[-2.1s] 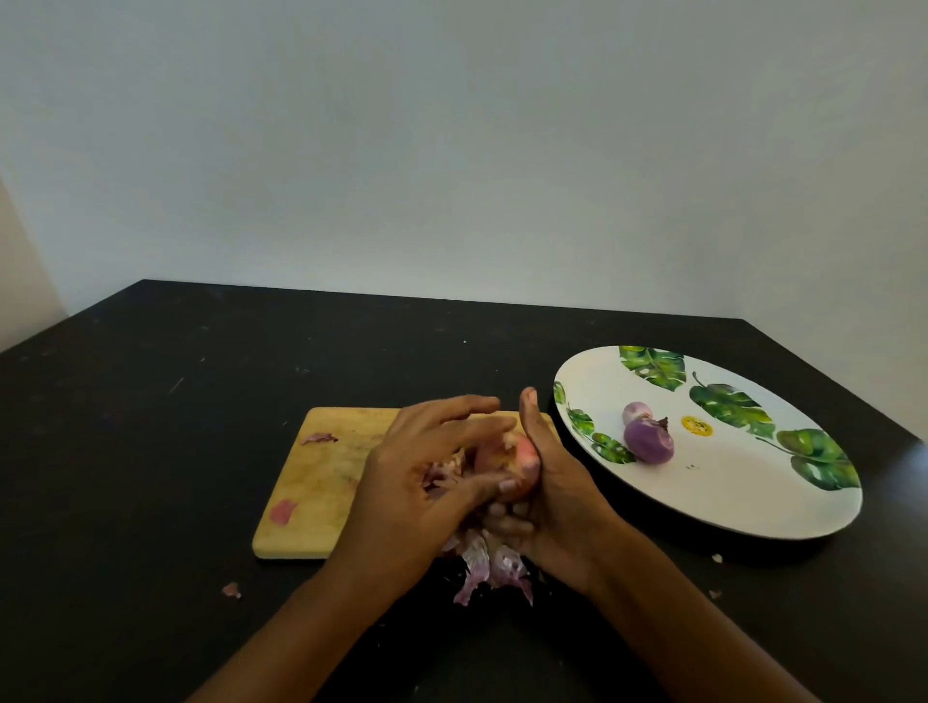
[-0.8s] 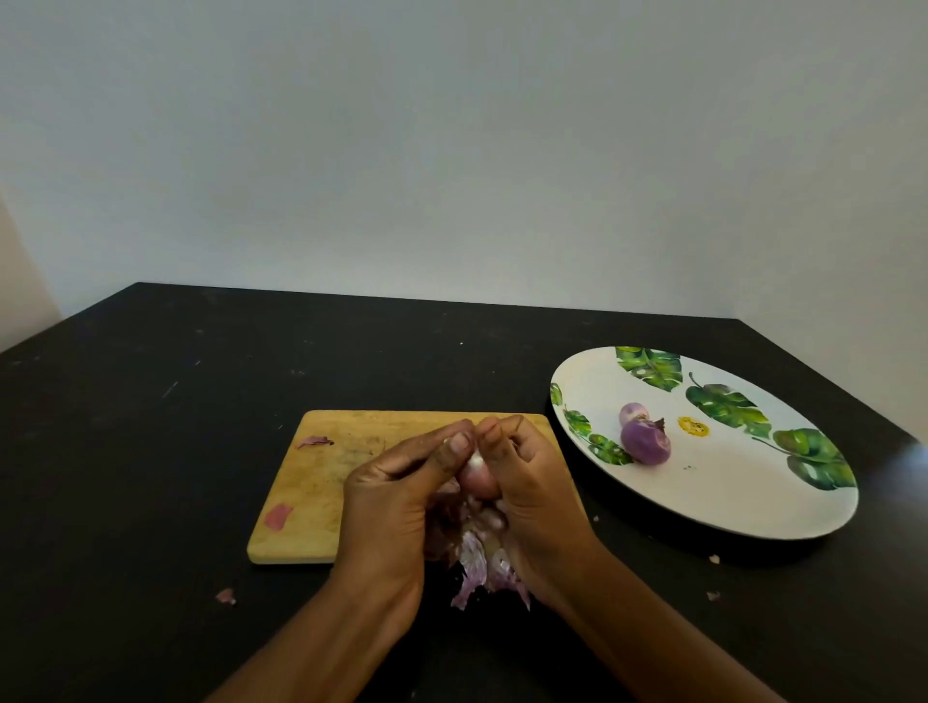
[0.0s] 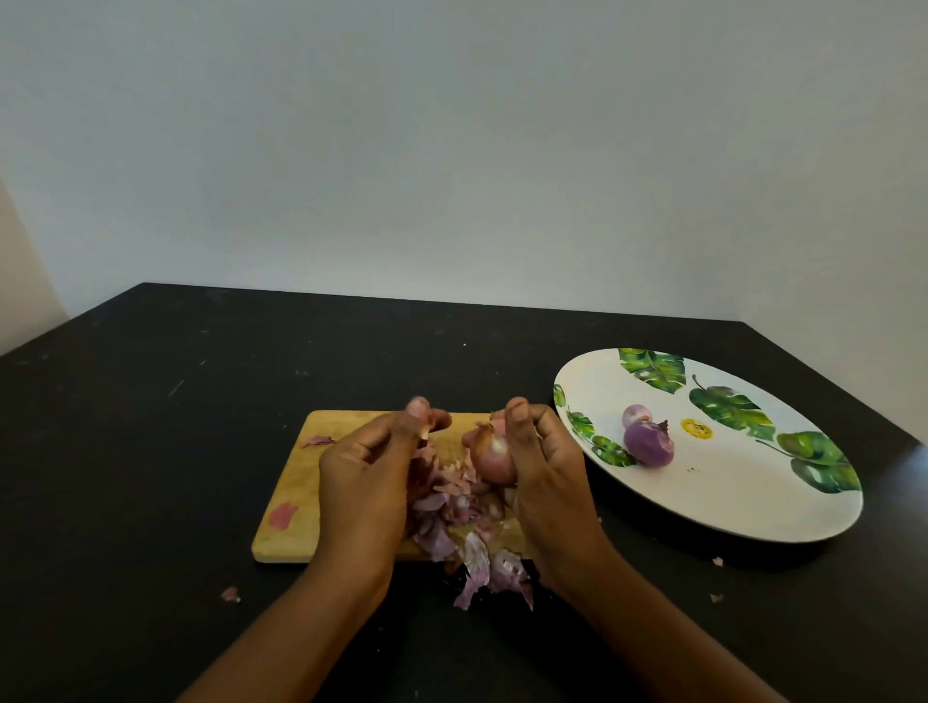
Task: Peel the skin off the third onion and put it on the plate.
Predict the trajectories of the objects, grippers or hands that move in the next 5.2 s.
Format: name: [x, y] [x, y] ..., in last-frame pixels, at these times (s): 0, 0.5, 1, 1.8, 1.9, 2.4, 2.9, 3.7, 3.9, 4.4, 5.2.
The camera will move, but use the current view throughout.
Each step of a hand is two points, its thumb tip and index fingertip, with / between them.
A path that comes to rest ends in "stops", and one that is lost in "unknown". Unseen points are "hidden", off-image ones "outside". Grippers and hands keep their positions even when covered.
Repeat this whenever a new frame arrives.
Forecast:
small red onion: [496, 452] [496, 474] [450, 462] [465, 444] [475, 439] [466, 447] [474, 438] [474, 437] [467, 444] [462, 443] [477, 436]
left hand: [420, 399]/[444, 407] [488, 456]/[502, 430] [436, 409]/[460, 418] [407, 385]/[456, 402] [429, 388]/[462, 390] [440, 417]/[452, 408] [407, 390]/[420, 405] [499, 471]/[476, 390] [511, 479]/[473, 397] [483, 463]/[451, 401] [423, 412]/[440, 409]
right hand: [505, 407]/[482, 419] [518, 396]/[449, 457] [459, 412]/[418, 441] [423, 474]/[461, 414] [457, 444]/[464, 412] [471, 430]/[446, 417] [472, 431]/[460, 403] [509, 405]/[466, 405] [498, 404]/[455, 417] [481, 423]/[440, 418] [501, 408]/[451, 428]

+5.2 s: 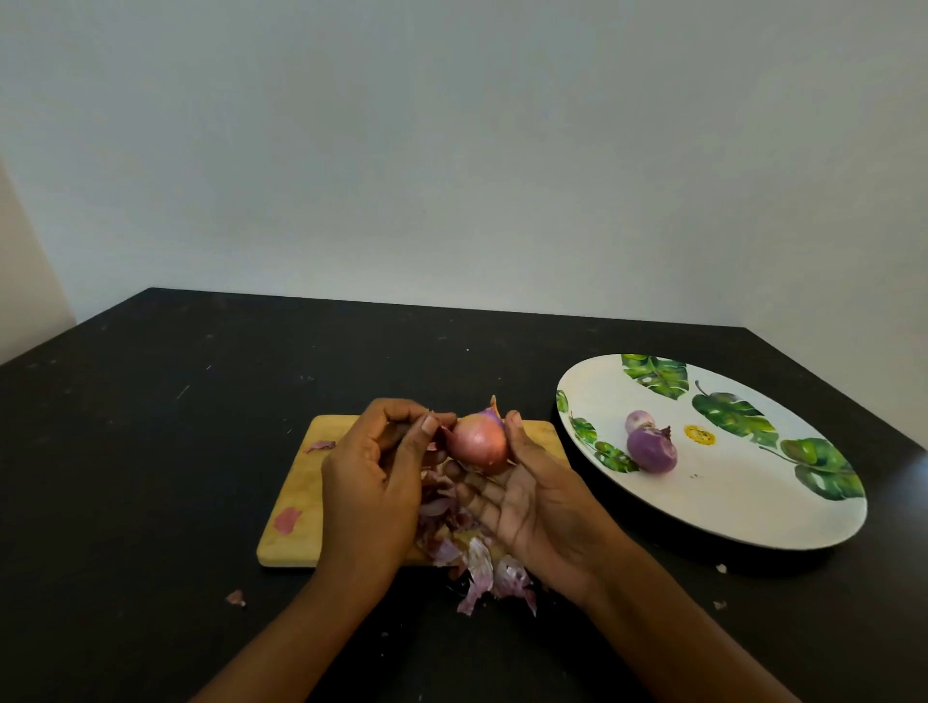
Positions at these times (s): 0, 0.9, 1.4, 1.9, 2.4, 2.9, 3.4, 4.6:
small red onion: [480, 442] [488, 441] [492, 440] [494, 437] [504, 431] [493, 435] [488, 434] [464, 455]
left hand: [427, 417]/[444, 415] [480, 463]/[470, 413] [467, 456]/[471, 435] [466, 454]/[473, 432] [431, 437]/[441, 411] [482, 468]/[477, 413] [463, 448]/[469, 431] [493, 480]/[462, 429]
right hand: [505, 414]/[455, 434] [516, 404]/[464, 427] [517, 405]/[469, 425] [514, 403]/[473, 425] [525, 400]/[495, 413] [518, 402]/[475, 415] [508, 413]/[474, 416] [460, 490]/[456, 419]

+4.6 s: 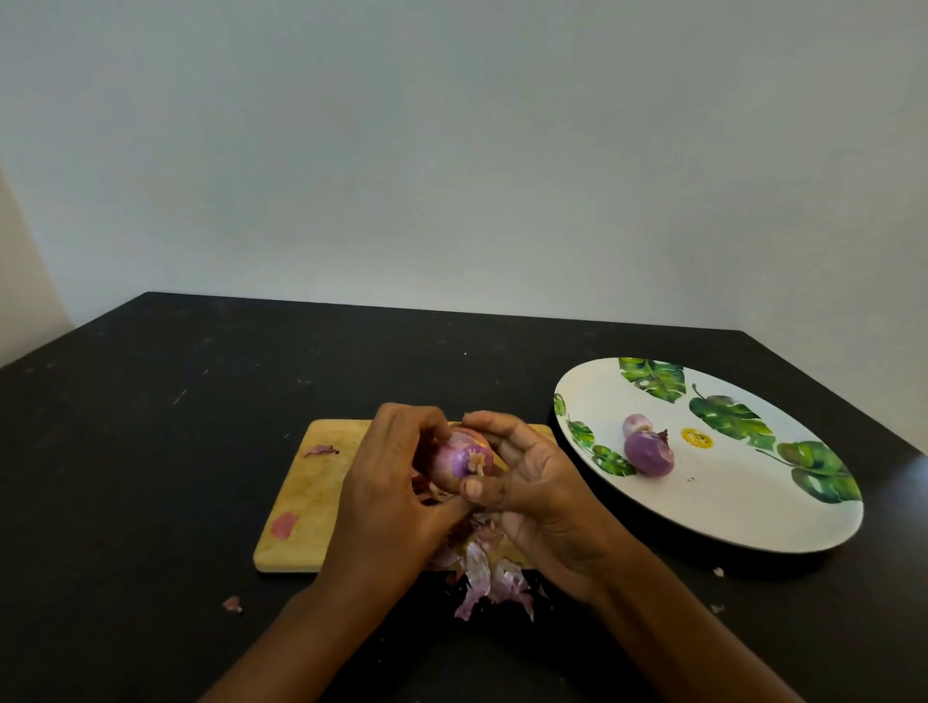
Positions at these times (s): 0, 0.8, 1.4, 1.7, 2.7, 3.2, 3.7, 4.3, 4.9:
small red onion: [461, 459] [480, 435] [482, 448] [483, 449] [468, 461] [463, 464] [464, 463] [481, 441] [467, 463]
left hand: [490, 484]/[459, 433] [498, 473]/[458, 387] [463, 442]/[461, 423] [485, 440]/[471, 418] [460, 440]/[463, 422] [440, 433]/[450, 424] [440, 430]/[444, 462] [429, 429]/[424, 469] [458, 446]/[450, 455]
right hand: [457, 494]/[453, 423] [487, 454]/[473, 393] [480, 444]/[463, 412] [480, 453]/[474, 416] [447, 489]/[453, 432] [448, 488]/[449, 434] [449, 483]/[450, 433] [479, 455]/[472, 409] [451, 500]/[455, 434]

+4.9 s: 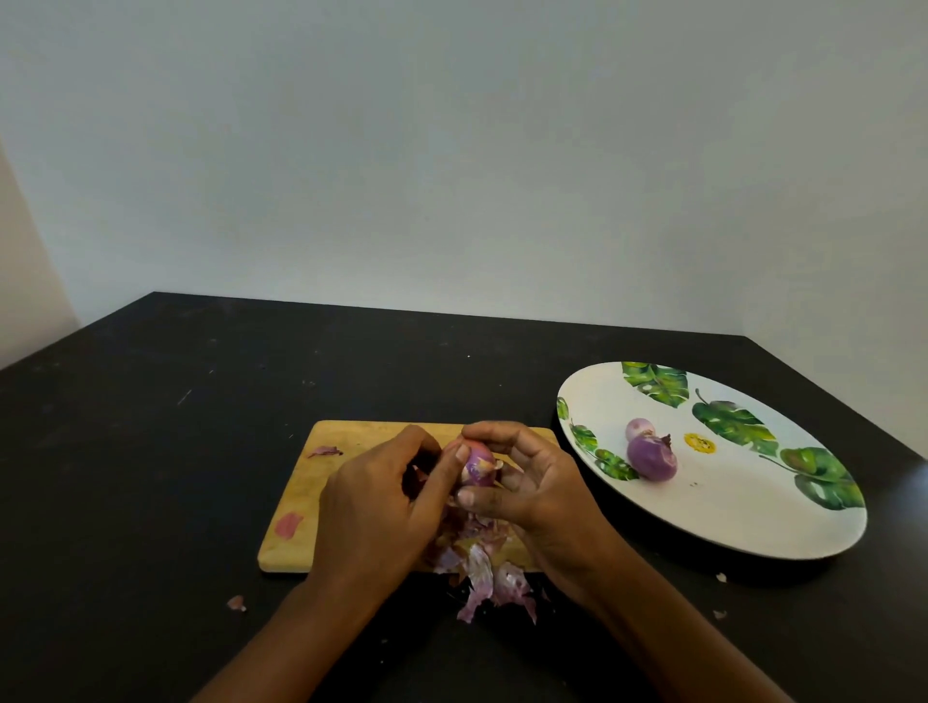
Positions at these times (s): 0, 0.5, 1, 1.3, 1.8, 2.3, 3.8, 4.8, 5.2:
small red onion: [471, 465] [465, 466] [472, 448] [486, 439] [472, 450] [466, 465] [492, 442] [482, 445] [483, 441]
left hand: [462, 448]/[454, 457] [440, 430]/[437, 455] [400, 409]/[410, 448] [402, 415]/[415, 433] [458, 437]/[460, 412] [449, 436]/[459, 429] [395, 432]/[378, 423] [454, 455]/[454, 415] [424, 436]/[435, 417]
right hand: [455, 502]/[459, 436] [451, 500]/[453, 436] [474, 474]/[464, 418] [484, 458]/[477, 406] [472, 485]/[464, 415] [452, 494]/[458, 433] [489, 463]/[491, 408] [491, 440]/[473, 422] [502, 429]/[469, 427]

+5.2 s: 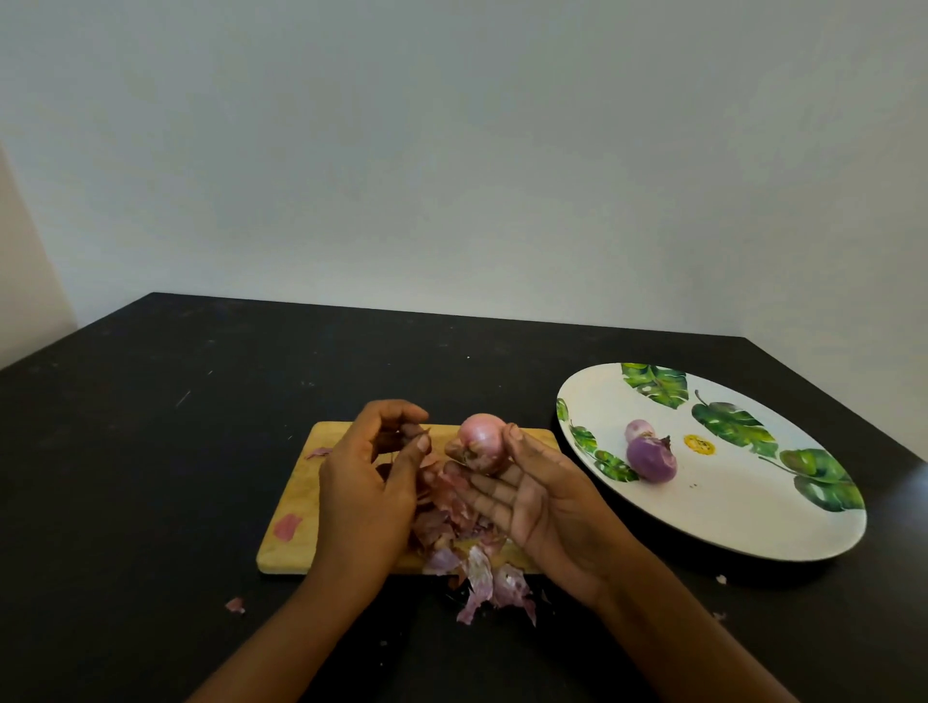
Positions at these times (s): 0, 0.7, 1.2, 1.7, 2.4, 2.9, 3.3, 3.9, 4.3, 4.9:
left hand: [423, 438]/[435, 419] [492, 477]/[471, 402] [475, 459]/[457, 411] [479, 442]/[459, 402] [475, 470]/[479, 401] [470, 469]/[467, 393] [466, 470]/[463, 386] [466, 472]/[458, 405] [470, 471]/[471, 421] [454, 442]/[453, 391]
right hand: [502, 430]/[468, 428] [492, 433]/[464, 437] [502, 423]/[460, 431] [480, 467]/[471, 424] [478, 482]/[473, 415] [472, 490]/[471, 423] [468, 484]/[473, 422] [471, 497]/[466, 436] [475, 489]/[468, 431] [479, 468]/[458, 440]

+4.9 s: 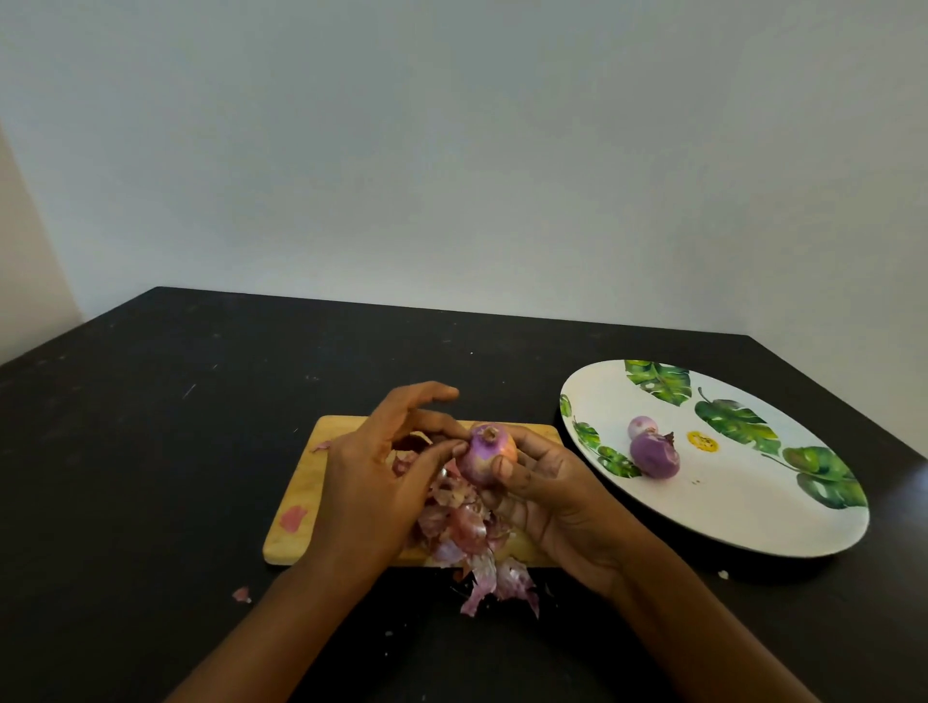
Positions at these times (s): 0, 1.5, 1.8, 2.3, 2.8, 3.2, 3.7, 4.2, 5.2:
small red onion: [487, 454] [488, 457] [487, 453] [483, 460] [481, 461] [485, 456] [482, 457] [489, 457] [503, 437]
left hand: [460, 436]/[459, 386] [488, 487]/[493, 407] [490, 479]/[477, 392] [483, 498]/[484, 385] [485, 498]/[480, 388] [498, 493]/[476, 387] [486, 495]/[472, 380] [462, 448]/[456, 370] [490, 484]/[496, 424]
right hand: [484, 462]/[463, 434] [487, 451]/[454, 440] [488, 451]/[456, 439] [482, 459]/[455, 447] [484, 460]/[454, 449] [486, 450]/[453, 450] [489, 447]/[451, 444] [499, 438]/[457, 450] [518, 410]/[466, 440]

